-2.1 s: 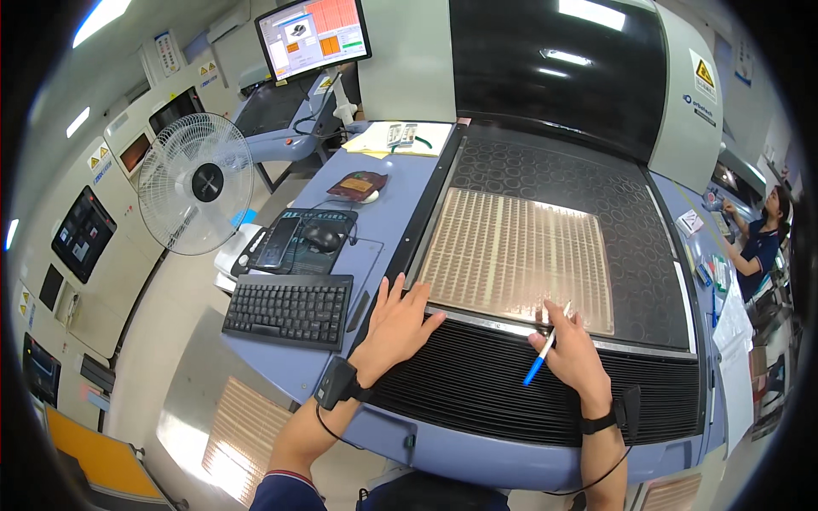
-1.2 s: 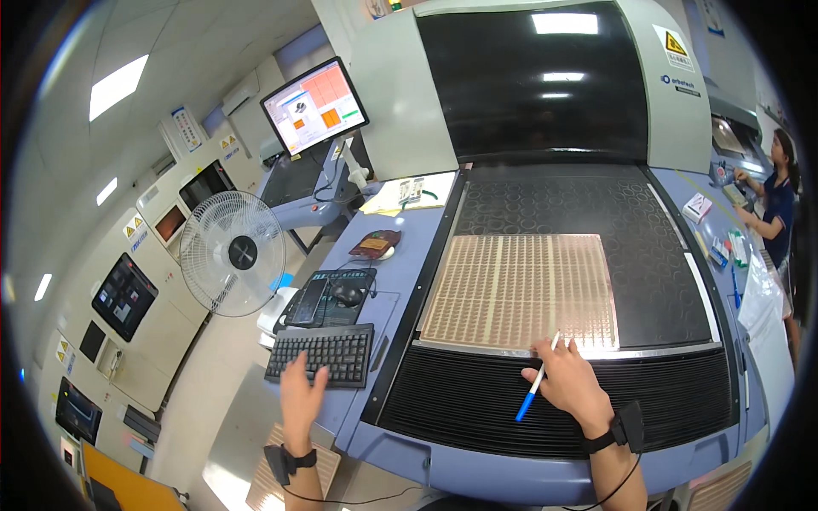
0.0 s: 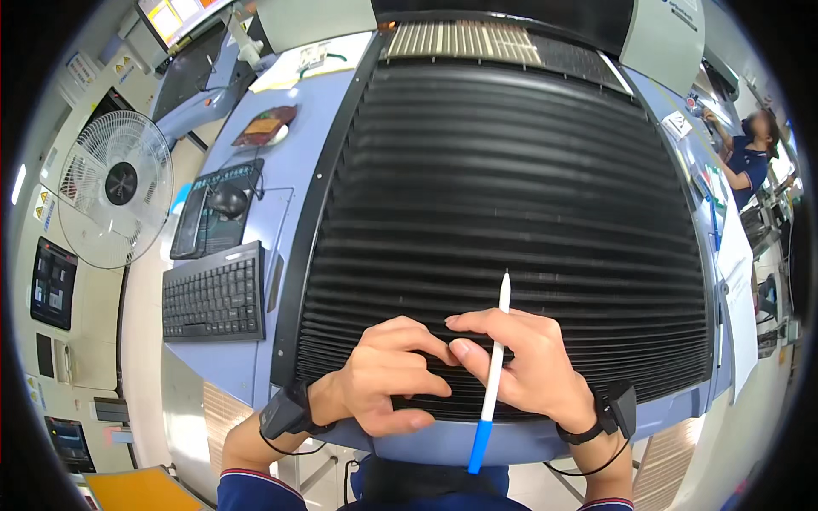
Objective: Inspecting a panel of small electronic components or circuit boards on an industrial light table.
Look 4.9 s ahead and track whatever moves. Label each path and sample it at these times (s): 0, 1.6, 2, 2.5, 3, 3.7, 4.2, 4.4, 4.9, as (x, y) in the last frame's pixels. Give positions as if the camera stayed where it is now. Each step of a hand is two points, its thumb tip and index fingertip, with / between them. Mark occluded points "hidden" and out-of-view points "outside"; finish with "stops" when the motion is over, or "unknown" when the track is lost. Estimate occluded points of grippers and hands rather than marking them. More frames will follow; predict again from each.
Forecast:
white pen with blue cap: (493, 373) (511, 390) (512, 394) (509, 396) (498, 389) (557, 337) (534, 352) (510, 365) (439, 382)
left hand: (430, 415)/(439, 387) (449, 450)/(447, 429) (451, 456)/(459, 435) (446, 451)/(459, 432) (459, 430)/(458, 423) (481, 375)/(487, 388) (482, 371)/(483, 377) (473, 374)/(472, 376) (433, 379)/(422, 391)
right hand: (458, 346)/(459, 323) (453, 382)/(437, 358) (456, 385)/(440, 360) (453, 382)/(437, 361) (451, 372)/(443, 358) (496, 317)/(505, 322) (478, 331)/(487, 329) (464, 347)/(458, 334) (422, 366)/(412, 348)

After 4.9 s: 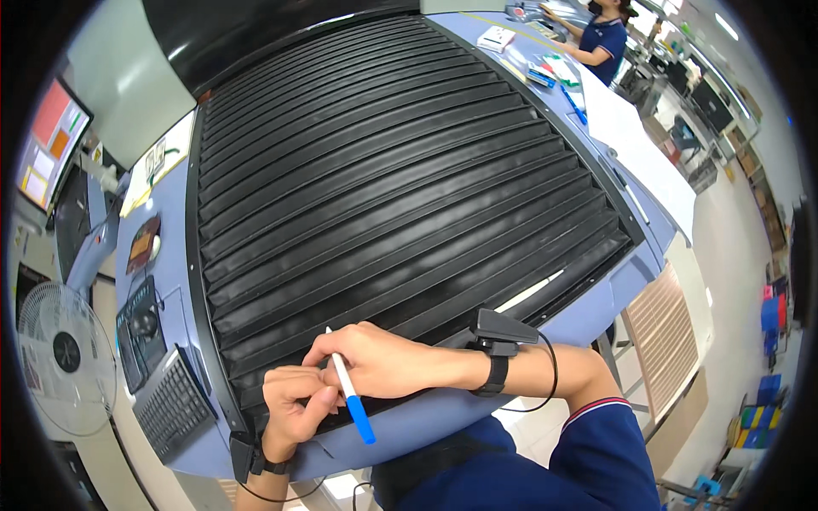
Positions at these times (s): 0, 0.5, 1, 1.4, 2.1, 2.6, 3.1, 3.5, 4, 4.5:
white pen with blue cap: (349, 387) (368, 375) (384, 316) (369, 288) (375, 278) (397, 262) (398, 236) (386, 234) (523, 328) (487, 375)
copper circuit panel: hidden hidden hidden hidden hidden (212, 112) (261, 213) (242, 203) (271, 381) (285, 374)
left hand: (334, 388)/(338, 401) (335, 388)/(348, 387) (308, 332)/(303, 309) (269, 320)/(268, 340) (237, 312)/(229, 318) (238, 306)/(232, 311) (265, 300)/(222, 282) (186, 315)/(171, 292) (245, 489)/(214, 468) (236, 498)/(215, 476)
right hand: (323, 381)/(314, 370) (321, 376)/(308, 366) (349, 314)/(330, 298) (348, 291)/(330, 265) (353, 278)/(334, 252) (375, 257)/(354, 233) (382, 249)/(372, 203) (373, 231)/(366, 198) (479, 320)/(448, 318) (431, 378)/(431, 376)

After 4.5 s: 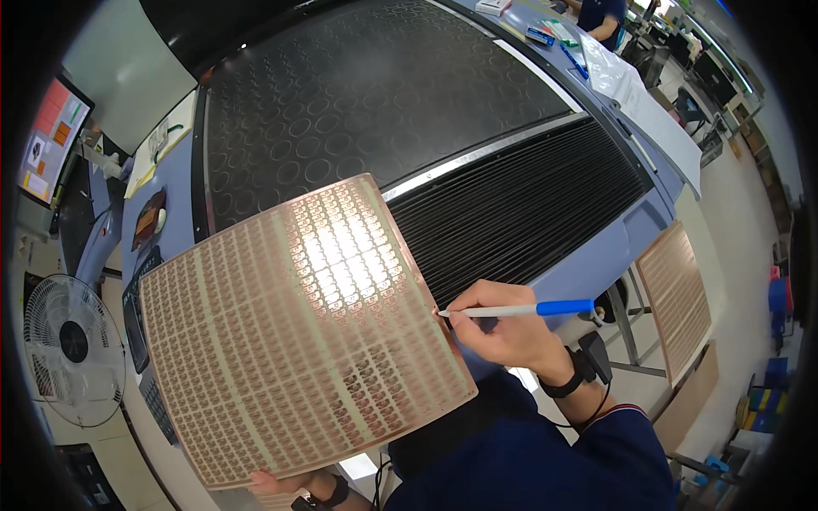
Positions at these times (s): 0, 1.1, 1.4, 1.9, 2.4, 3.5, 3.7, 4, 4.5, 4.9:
white pen with blue cap: (515, 310) (521, 311) (525, 298) (579, 276) (577, 278) (608, 299) (656, 320) (651, 344) (729, 359) (738, 349)
copper circuit panel: (300, 332) (303, 334) (301, 330) outside (297, 491) (294, 500) (274, 487) stops
copper circuit panel: (676, 298) (676, 298) (676, 298) (676, 298) (676, 298) (676, 298) (676, 298) (675, 298) (761, 311) (739, 157)
left hand: (248, 470)/(227, 448) (247, 468)/(231, 447) (248, 468)/(223, 448) outside outside/(349, 509) (348, 507)/(351, 499) (342, 476)/(350, 468) (236, 485)/(245, 467) (253, 446)/(243, 415) (262, 442)/(246, 415)
right hand: (456, 317)/(457, 314) (464, 332)/(467, 329) (469, 320)/(470, 317) (536, 276)/(536, 274) (538, 278)/(537, 276) (579, 285)/(570, 275) (671, 280)/(666, 263) (653, 335)/(669, 327) (727, 342)/(732, 338) (743, 283)/(741, 272)

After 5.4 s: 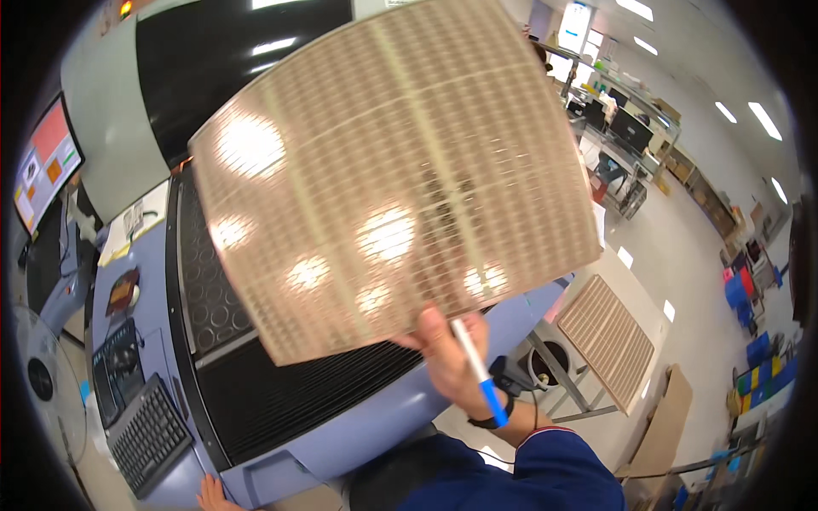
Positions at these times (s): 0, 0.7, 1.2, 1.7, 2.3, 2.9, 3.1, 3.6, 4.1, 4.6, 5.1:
white pen with blue cap: (478, 370) (534, 362) (521, 351) (318, 225) (300, 329) (292, 346) (303, 329) (312, 330) (313, 330) (312, 329) (305, 357)
copper circuit panel: (396, 192) (406, 242) (342, 309) (256, 194) (270, 252) (268, 252) (268, 251) (270, 252) (264, 253) (261, 253) (247, 191)
left hand: (226, 502)/(213, 477) (233, 493)/(228, 475) (234, 490)/(229, 472) (229, 489)/(225, 469) (227, 493)/(223, 472) (183, 450)/(163, 436) (230, 386)/(200, 361) (229, 365)/(203, 346) (167, 444)/(140, 436) (166, 426)/(152, 419) (245, 343)/(268, 363)
right hand: (427, 308)/(416, 311) (501, 344)/(492, 337) (467, 348)/(449, 344) (283, 225)/(292, 173) (284, 338)/(282, 304) (281, 355)/(271, 312) (288, 340)/(279, 299) (299, 331)/(305, 298) (301, 331)/(304, 301) (300, 328)/(303, 300) (284, 349)/(277, 334)

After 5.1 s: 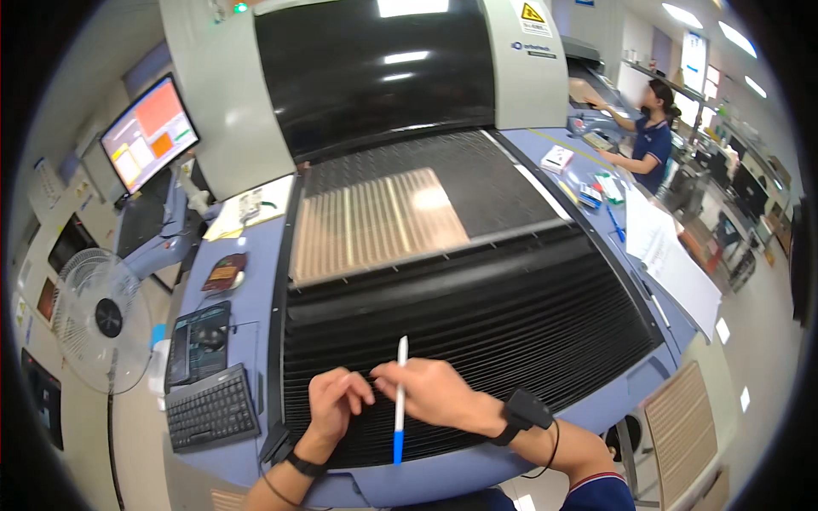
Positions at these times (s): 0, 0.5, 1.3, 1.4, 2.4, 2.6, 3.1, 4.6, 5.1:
white pen with blue cap: (400, 400) (394, 423) (408, 416) (406, 416) (412, 414) (407, 417) (403, 417) (432, 421) (438, 421)
left hand: (344, 374)/(361, 395) (334, 391)/(366, 412) (361, 393)/(387, 406) (360, 393)/(386, 405) (373, 394)/(396, 399) (371, 395)/(396, 402) (325, 402)/(374, 419) (397, 472)/(396, 458) (405, 472)/(405, 459)
right hand: (382, 388)/(379, 372) (371, 415)/(366, 392) (375, 416)/(380, 394) (374, 416)/(379, 394) (388, 415)/(391, 392) (382, 418)/(387, 396) (378, 423)/(380, 396) (389, 423)/(389, 418) (389, 426)/(393, 422)

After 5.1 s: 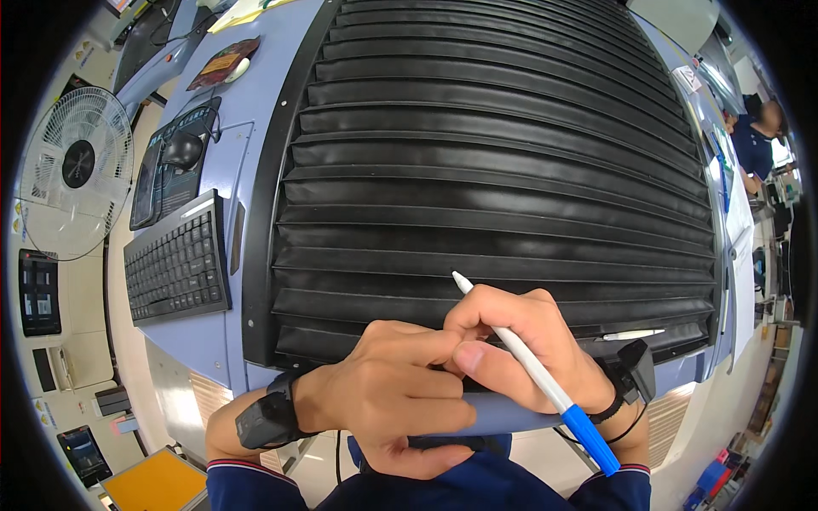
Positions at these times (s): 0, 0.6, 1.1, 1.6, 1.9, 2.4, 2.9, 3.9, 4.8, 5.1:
left hand: (459, 442)/(462, 417) (466, 434)/(459, 411) (473, 431)/(452, 412) (475, 431)/(457, 411) (477, 429)/(462, 407) (473, 417)/(437, 407) (474, 414)/(438, 406) (477, 441)/(467, 419) (473, 414)/(432, 414) (478, 418)/(442, 414)
right hand: (452, 355)/(457, 347) (452, 354)/(457, 344) (454, 355)/(458, 342) (456, 355)/(457, 342) (456, 354)/(458, 342) (454, 353)/(456, 341) (455, 352)/(456, 340) (457, 362)/(455, 342) (453, 369)/(458, 352) (456, 372)/(460, 353)

